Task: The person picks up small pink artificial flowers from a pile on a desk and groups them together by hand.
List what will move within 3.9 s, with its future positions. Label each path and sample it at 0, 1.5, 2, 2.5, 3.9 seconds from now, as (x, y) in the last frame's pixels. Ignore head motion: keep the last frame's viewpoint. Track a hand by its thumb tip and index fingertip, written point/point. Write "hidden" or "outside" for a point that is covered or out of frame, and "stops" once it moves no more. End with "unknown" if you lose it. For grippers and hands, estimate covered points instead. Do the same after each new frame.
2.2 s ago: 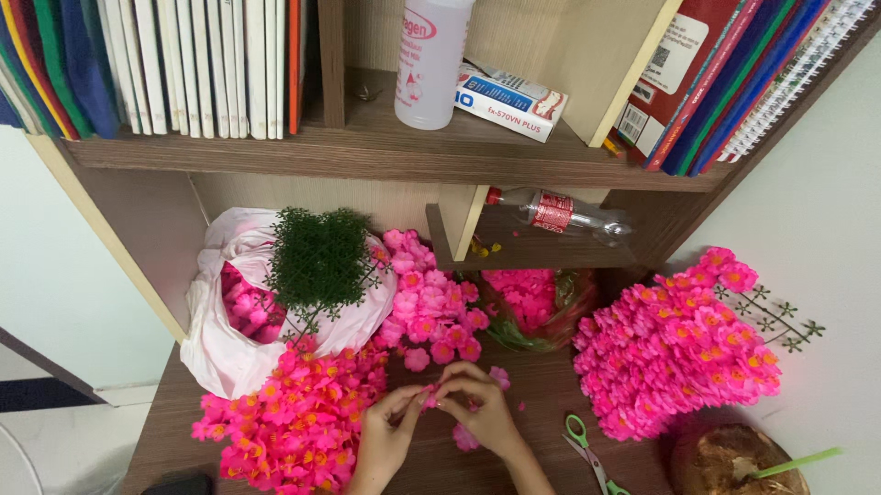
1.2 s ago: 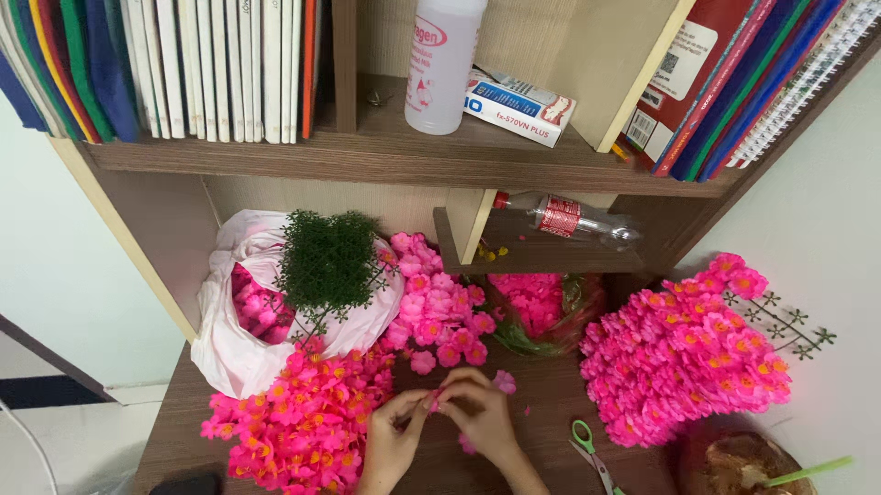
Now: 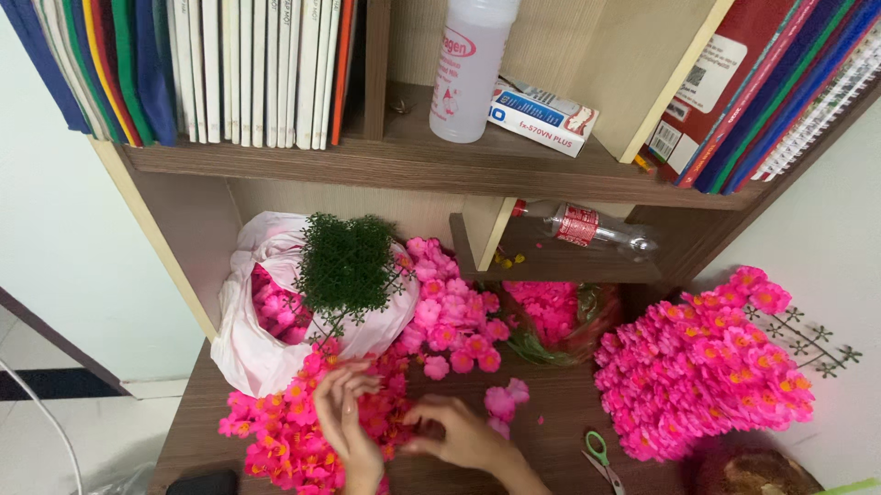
pink flower with orange center: (403, 432) (473, 403) (456, 422) (451, 423) (460, 408)
light pink fabric petal piece: (516, 392) (449, 437) (455, 409) stops
left hand: (346, 393)/(348, 371) (437, 426)/(442, 426) (437, 412)/(442, 409) (435, 412)/(442, 405) (437, 415)/(431, 378)
right hand: (402, 452)/(402, 429) (472, 412)/(468, 400) (456, 428)/(458, 424) (453, 430)/(451, 425) (462, 412)/(455, 397)

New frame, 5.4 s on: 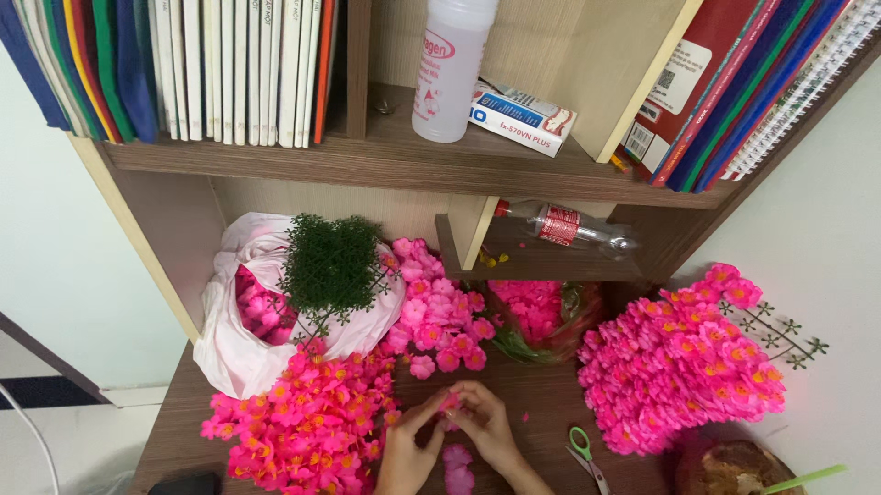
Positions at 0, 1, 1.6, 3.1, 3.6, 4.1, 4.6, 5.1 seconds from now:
pink flower with orange center: (450, 401) (468, 385) (453, 399) (445, 407) (445, 408) (449, 412) (454, 396) hidden
left hand: (444, 423)/(448, 391) (416, 418)/(420, 388) (424, 402)/(430, 400) (431, 416)/(441, 404) (433, 415)/(442, 397) (434, 419)/(443, 411) (421, 416)/(429, 386) (353, 387)/(347, 373)
right hand: (448, 411)/(450, 392) (469, 396)/(473, 381) (457, 409)/(459, 395) (445, 418)/(445, 410) (443, 418)/(443, 414) (445, 422)/(443, 406) (456, 401)/(461, 388) (414, 375)/(408, 363)

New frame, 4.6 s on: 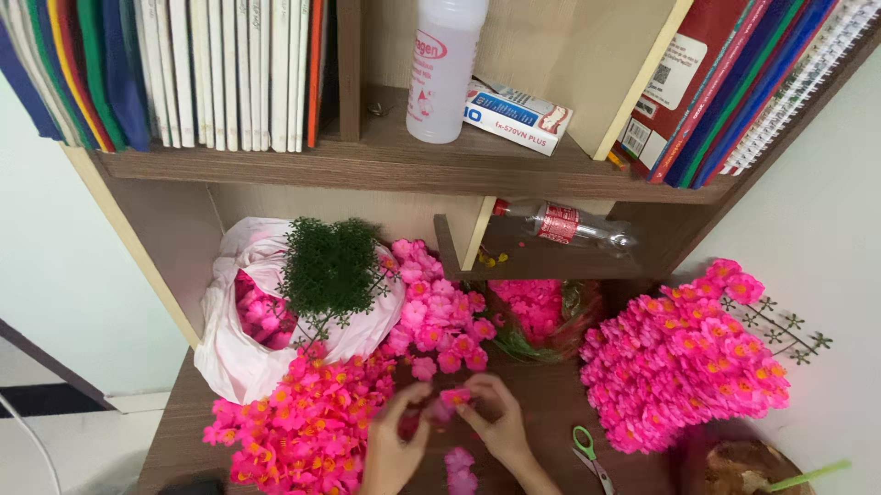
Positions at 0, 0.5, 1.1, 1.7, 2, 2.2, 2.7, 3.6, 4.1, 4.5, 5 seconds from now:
pink flower with orange center: hidden hidden (429, 393) (445, 390) (443, 405) (439, 401) (448, 400) (434, 398) (435, 399) (460, 376) (457, 383)
light pink fabric petal piece: hidden (438, 411) (433, 410) (429, 410) (421, 402) (424, 398) (419, 390) (431, 397) (433, 399) (460, 378) (454, 385)
left hand: (423, 418)/(430, 387) (354, 391)/(348, 376) (403, 397)/(400, 376) (417, 425)/(421, 408) (415, 417)/(426, 393) (414, 403)/(425, 394) (412, 401)/(413, 381) (424, 402)/(434, 391) (423, 412)/(434, 395) (425, 412)/(425, 377) (439, 441)/(452, 396)
right hand: (458, 402)/(463, 389) (415, 377)/(409, 365) (426, 407)/(430, 403) (444, 397)/(449, 401) (439, 411)/(454, 407) (442, 409)/(448, 407) (442, 407)/(436, 388) (437, 403)/(436, 398) (438, 406)/(435, 386) (464, 381)/(459, 368) (452, 390)/(453, 376)

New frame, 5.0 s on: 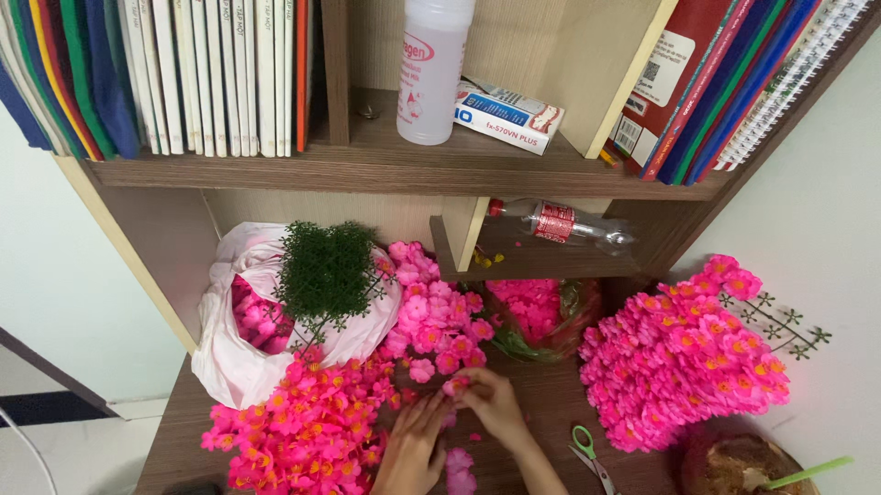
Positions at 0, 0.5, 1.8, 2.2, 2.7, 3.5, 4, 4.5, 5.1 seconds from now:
pink flower with orange center: (456, 385) (455, 381) (433, 407) (438, 406) (441, 390) hidden hidden hidden hidden
pink flower with orange center: hidden hidden hidden hidden hidden (404, 396) (457, 381) (453, 381) (446, 376)
light pink fabric petal piece: (453, 386) (450, 383) (433, 407) (438, 406) (441, 390) hidden hidden hidden hidden
light pink fabric petal piece: (458, 461) (458, 461) (458, 461) (458, 461) (458, 461) (458, 461) (458, 461) (440, 423) (415, 395)
left hand: (438, 443)/(451, 398) (434, 423)/(446, 411) (427, 407)/(437, 396) (432, 412)/(437, 402) (427, 404)/(421, 373) (338, 395)/(346, 379) (463, 464)/(455, 440) (437, 437)/(446, 407) (415, 409)/(425, 401)
right hand: (450, 392)/(452, 378) (455, 389)/(460, 371) (438, 408)/(438, 403) (437, 410)/(432, 396) (440, 397)/(448, 377) (405, 391)/(404, 378) (450, 385)/(455, 376) (451, 385)/(456, 375) (451, 389)/(450, 371)

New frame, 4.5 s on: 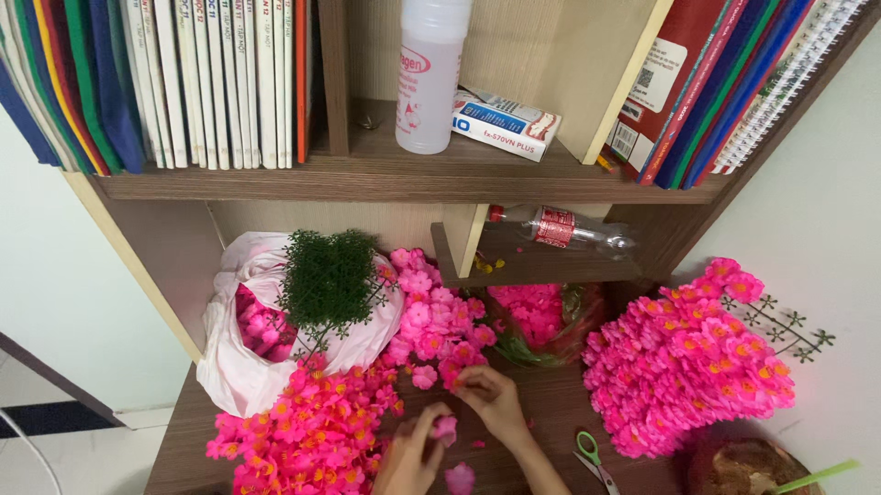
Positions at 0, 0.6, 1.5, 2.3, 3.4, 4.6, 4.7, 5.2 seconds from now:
pink flower with orange center: (456, 386) (449, 382) (430, 410) (437, 405) (436, 403) hidden hidden hidden
light pink fabric petal piece: (443, 429) (418, 401) (428, 402) (437, 404) (437, 403) hidden hidden hidden
light pink fabric petal piece: (460, 479) (460, 479) (460, 479) (460, 479) (460, 479) (463, 476) (463, 478) (443, 445)
left hand: (441, 443)/(449, 413) (418, 415)/(428, 407) (422, 409)/(431, 396) (431, 416)/(436, 401) (440, 420)/(442, 398) (463, 487)/(481, 465) (467, 479)/(479, 471) (460, 464)/(467, 464)
right hand: (454, 390)/(459, 380) (454, 395)/(452, 377) (434, 417)/(432, 417) (438, 414)/(439, 410) (440, 411)/(435, 390) (492, 378)/(490, 378) (491, 375)/(496, 385) (489, 379)/(485, 380)

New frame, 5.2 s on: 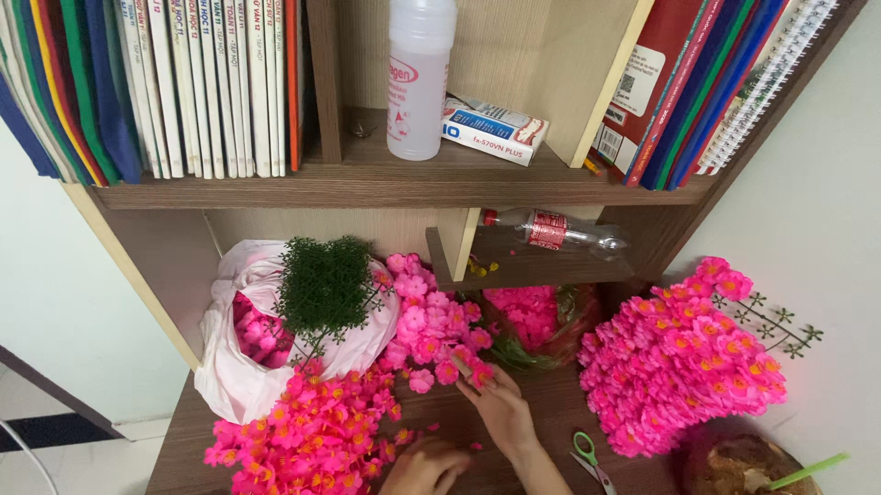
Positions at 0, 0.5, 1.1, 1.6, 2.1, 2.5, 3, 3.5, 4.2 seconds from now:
pink flower with orange center: (480, 374) (441, 409) (433, 418) (433, 416) (433, 408) (433, 409) (449, 372) hidden hidden
light pink fabric petal piece: (440, 447) (415, 406) (416, 400) (427, 405) (433, 406) (433, 408) (449, 372) hidden hidden
left hand: (458, 468)/(465, 467) (409, 407)/(413, 403) (414, 411)/(401, 376) (422, 416)/(430, 399) (424, 417)/(433, 402) (430, 419)/(433, 403) (349, 401)/(355, 382) (311, 410)/(317, 396) (308, 407)/(318, 392)
right hand: (485, 381)/(481, 382) (443, 416)/(445, 401) (439, 420)/(439, 410) (435, 418)/(434, 412) (434, 413)/(440, 399) (436, 414)/(434, 396) (453, 375)/(451, 382) (419, 373)/(412, 358) (411, 311)/(405, 276)

